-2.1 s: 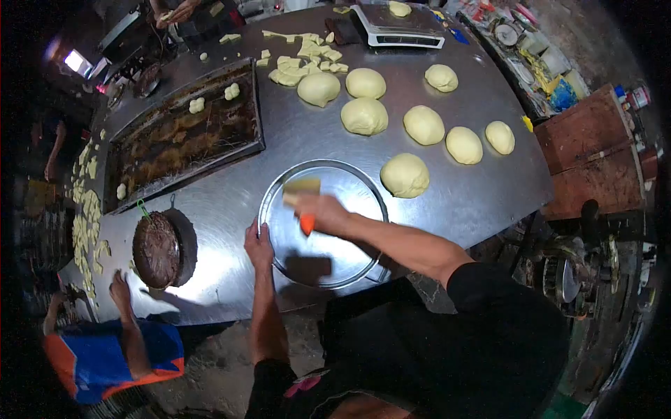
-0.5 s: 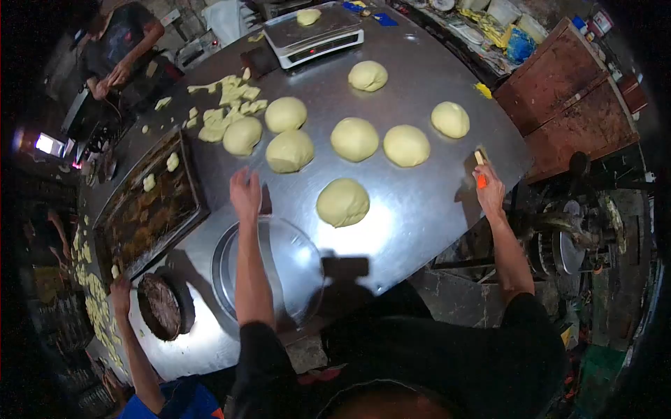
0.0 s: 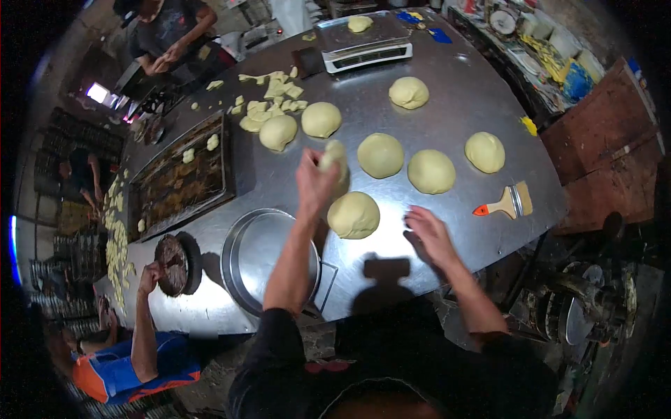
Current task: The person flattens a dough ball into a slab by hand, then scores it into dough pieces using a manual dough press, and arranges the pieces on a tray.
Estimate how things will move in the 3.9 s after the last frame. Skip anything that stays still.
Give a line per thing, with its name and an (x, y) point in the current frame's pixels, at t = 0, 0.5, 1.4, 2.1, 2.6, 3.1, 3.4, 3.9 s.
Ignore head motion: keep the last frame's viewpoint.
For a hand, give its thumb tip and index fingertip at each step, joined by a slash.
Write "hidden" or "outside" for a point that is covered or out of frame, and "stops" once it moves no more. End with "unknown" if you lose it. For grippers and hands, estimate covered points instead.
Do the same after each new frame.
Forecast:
pale yellow dough ball: (334, 166) (422, 260) (433, 239) (428, 249) (433, 244) (428, 247) (436, 247) (432, 255)
left hand: (337, 162)/(323, 160) (400, 253)/(391, 239) (436, 237)/(435, 208) (433, 305)/(439, 277) (433, 303)/(440, 278) (420, 300)/(431, 271) (427, 228)/(422, 211) (429, 242)/(425, 235)
right hand: (411, 222)/(410, 207) (443, 245)/(451, 238) (416, 241)/(414, 214) (433, 246)/(433, 224) (379, 238)/(388, 211) (435, 249)/(432, 229) (460, 236)/(467, 219) (450, 248)/(451, 238)

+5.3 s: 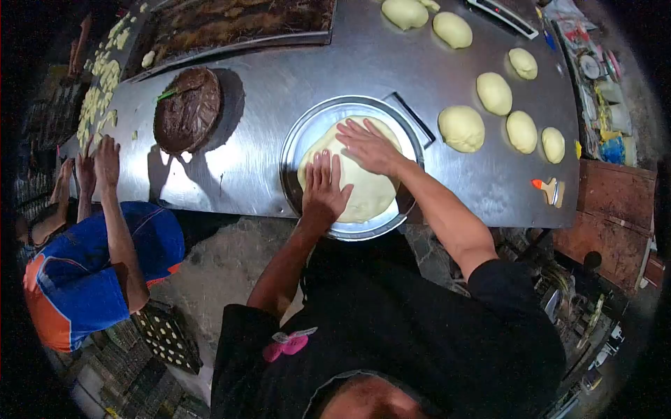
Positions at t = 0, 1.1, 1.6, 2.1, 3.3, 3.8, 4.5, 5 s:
round metal pan with handle: (352, 168) (353, 181) (373, 174) (377, 178) (366, 187) (359, 190) (373, 191) (378, 189)
pale yellow dough ball: (351, 170) (354, 177) (370, 170) (374, 176) (368, 188) (360, 188) (373, 188) (376, 187)
left hand: (348, 194)/(336, 163) (346, 172)/(330, 144) (351, 173)/(339, 144) (375, 172)/(377, 142) (356, 186)/(340, 158) (357, 171)/(354, 142) (352, 182)/(344, 154) (372, 167)/(376, 139)
right hand: (344, 157)/(339, 135) (356, 157)/(364, 131) (367, 145)/(370, 121) (369, 149)/(376, 129) (366, 152)/(360, 138) (358, 166)/(367, 134) (371, 158)/(379, 132) (378, 166)/(385, 142)

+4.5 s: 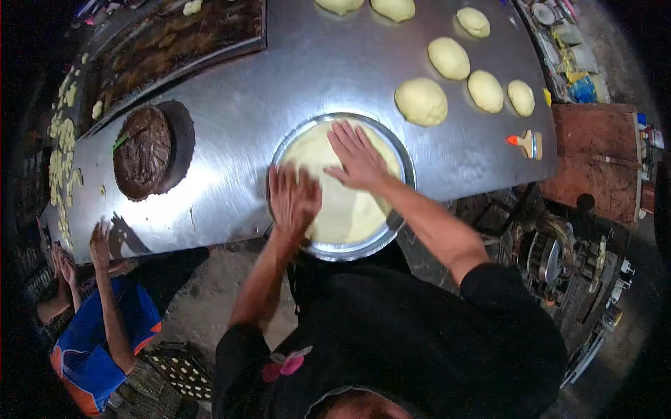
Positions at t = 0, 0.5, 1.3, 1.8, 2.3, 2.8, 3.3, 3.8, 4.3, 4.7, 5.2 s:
round metal pan with handle: (342, 186) (346, 183) (341, 187) (347, 191) (333, 191) (332, 189) (329, 196) (340, 182) (332, 181) stops
pale yellow dough ball: (341, 183) (343, 182) (340, 187) (346, 192) (331, 193) (330, 191) (329, 196) (338, 183) (329, 182) stops
left hand: (318, 182)/(303, 156) (334, 162)/(331, 133) (327, 171)/(308, 144) (301, 150)/(295, 133) (276, 151)/(278, 135) (266, 186)/(263, 173) (275, 159)/(272, 139) (274, 184)/(265, 168) (260, 177)/(250, 160) (313, 163)/(300, 136) (310, 157)/(292, 133)
right hand: (331, 153)/(334, 124) (340, 160)/(342, 133) (337, 164)/(339, 136) (331, 161)/(336, 131) (286, 188)/(284, 149) (297, 175)/(290, 143) (305, 182)/(302, 147) (280, 214)/(274, 180) (306, 157)/(307, 124) (327, 147)/(326, 119) (326, 151)/(338, 121)

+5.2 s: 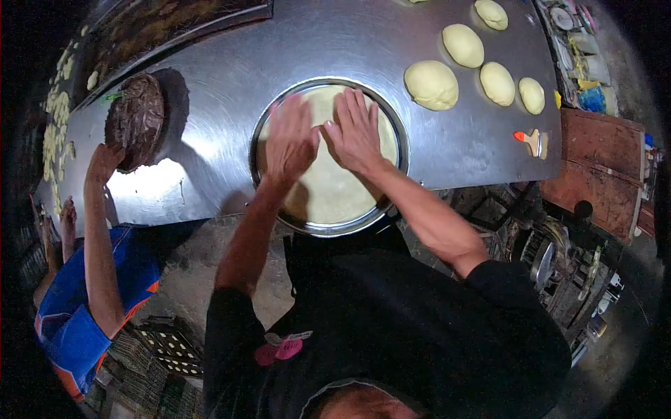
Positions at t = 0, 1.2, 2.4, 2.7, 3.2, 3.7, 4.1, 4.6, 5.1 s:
round metal pan with handle: (329, 157) (335, 165) (346, 153) (346, 159) (338, 152) (344, 145) (347, 149) (336, 137) (385, 177)
pale yellow dough ball: (329, 156) (342, 167) (351, 156) (358, 161) (357, 156) (359, 150) (363, 153) (365, 149) (413, 206)
left hand: (310, 130)/(293, 104) (330, 147)/(320, 117) (281, 144)/(286, 122) (295, 163)/(280, 140) (337, 129)/(329, 98) (297, 107)/(299, 82) (352, 125)/(354, 96) (305, 170)/(313, 179) (365, 233)/(365, 220)
right hand: (327, 126)/(343, 95) (356, 128)/(357, 104) (323, 129)/(330, 97) (342, 122)/(347, 92) (383, 125)/(393, 99) (342, 142)/(349, 112) (360, 115)/(368, 88) (433, 141)/(445, 127) (433, 248)/(434, 244)

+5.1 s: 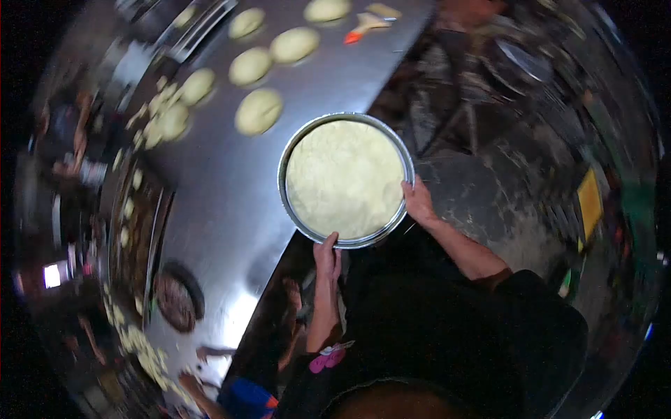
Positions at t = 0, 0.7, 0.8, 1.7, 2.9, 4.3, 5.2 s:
round metal pan with handle: (346, 180) (487, 131) (488, 127) (480, 97) stops
pale yellow dough ball: (345, 179) (508, 119) (509, 115) hidden hidden hidden hidden
long metal dough press lever: hidden hidden hidden hidden (575, 121) (534, 116) (543, 108)
left hand: (336, 234)/(331, 225) (495, 135)/(490, 136) (497, 135)/(492, 137) unknown
right hand: (404, 182)/(407, 178) (534, 148)/(530, 152) (536, 143)/(532, 147) unknown

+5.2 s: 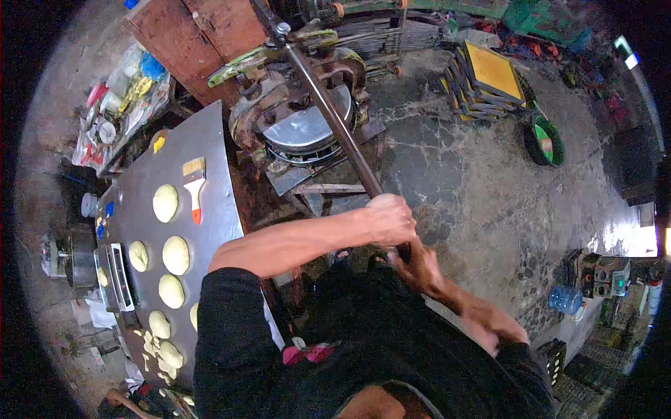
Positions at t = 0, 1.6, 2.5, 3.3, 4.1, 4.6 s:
round metal pan with handle: (309, 154) (315, 143) (304, 323) (248, 387) (220, 363) (220, 363)
wooden brush with orange handle tip: (194, 186) (194, 186) (194, 186) (194, 186) (218, 112) (229, 147)
pale yellow dough ball: (196, 317) (196, 317) (196, 317) (196, 317) (196, 317) (219, 265)
left hand: (395, 233)/(393, 234) (246, 38)/(245, 30) (308, 339)/(299, 314) (363, 383)/(358, 379) (188, 256)/(185, 262) (193, 257)/(191, 264)
right hand: (390, 255)/(405, 241) (347, 151)/(333, 163) (300, 183)/(314, 196) (301, 373)/(297, 370) (208, 121)/(205, 120) (222, 148)/(228, 146)

